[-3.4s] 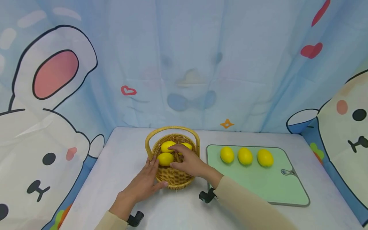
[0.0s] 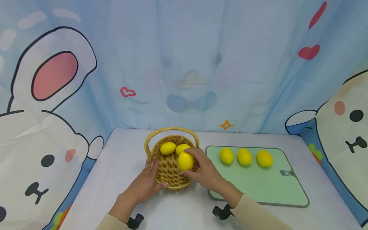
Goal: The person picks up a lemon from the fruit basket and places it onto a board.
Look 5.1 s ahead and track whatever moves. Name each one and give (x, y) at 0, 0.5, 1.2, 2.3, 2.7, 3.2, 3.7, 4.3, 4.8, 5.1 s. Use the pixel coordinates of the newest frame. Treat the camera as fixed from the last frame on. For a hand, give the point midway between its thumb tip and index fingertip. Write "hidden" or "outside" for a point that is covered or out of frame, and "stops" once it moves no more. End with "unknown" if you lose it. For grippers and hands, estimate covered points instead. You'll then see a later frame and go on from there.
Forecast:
yellow lemon: (186, 161) (214, 163) (232, 177) stops
right hand: (194, 160) (222, 161) (238, 173) (237, 172) (237, 172) (238, 169) (230, 163) (203, 164) (184, 150) (182, 144)

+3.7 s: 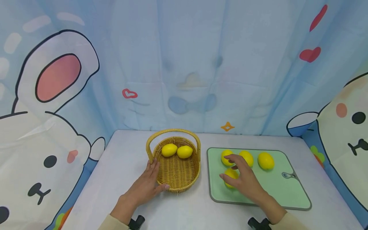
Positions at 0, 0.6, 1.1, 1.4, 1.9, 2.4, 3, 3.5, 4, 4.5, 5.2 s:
yellow lemon: (185, 152) (185, 152) (185, 152) (182, 151) (175, 162) (164, 169) (168, 162) (171, 158) (178, 158) (186, 158) (216, 156)
right hand: (231, 164) (204, 165) (185, 152) (183, 146) (184, 154) (171, 167) (177, 160) (180, 155) (186, 156) (194, 157) (224, 156)

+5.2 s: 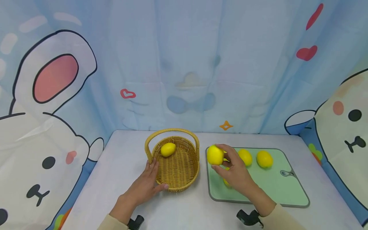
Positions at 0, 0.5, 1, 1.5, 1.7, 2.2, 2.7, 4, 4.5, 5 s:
yellow lemon: (215, 155) (249, 161) (252, 175) (250, 178) stops
right hand: (223, 154) (254, 158) (258, 171) (256, 174) (256, 173) stops

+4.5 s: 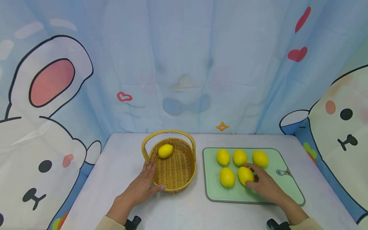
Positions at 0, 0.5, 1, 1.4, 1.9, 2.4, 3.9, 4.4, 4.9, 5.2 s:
yellow lemon: (246, 176) (245, 177) (242, 177) (239, 178) (237, 179) (237, 178) stops
right hand: (252, 171) (251, 172) (249, 171) (247, 173) (243, 174) (247, 175) (245, 176) (247, 171) (212, 161) (181, 153)

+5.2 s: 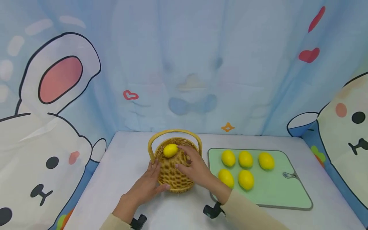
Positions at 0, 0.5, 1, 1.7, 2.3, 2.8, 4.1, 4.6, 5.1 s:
yellow lemon: (170, 150) (170, 151) (165, 165) (165, 167) (171, 158) (175, 158) (210, 159) (244, 158) (270, 168)
right hand: (187, 153) (179, 147) (173, 158) (172, 164) (179, 155) (184, 156) (219, 158) (252, 156) (277, 164)

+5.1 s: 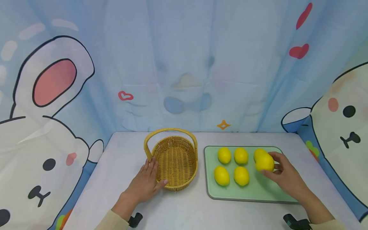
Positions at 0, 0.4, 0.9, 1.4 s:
yellow lemon: (265, 164) (266, 174) (263, 176) (260, 176)
right hand: (271, 160) (272, 170) (269, 171) (268, 171)

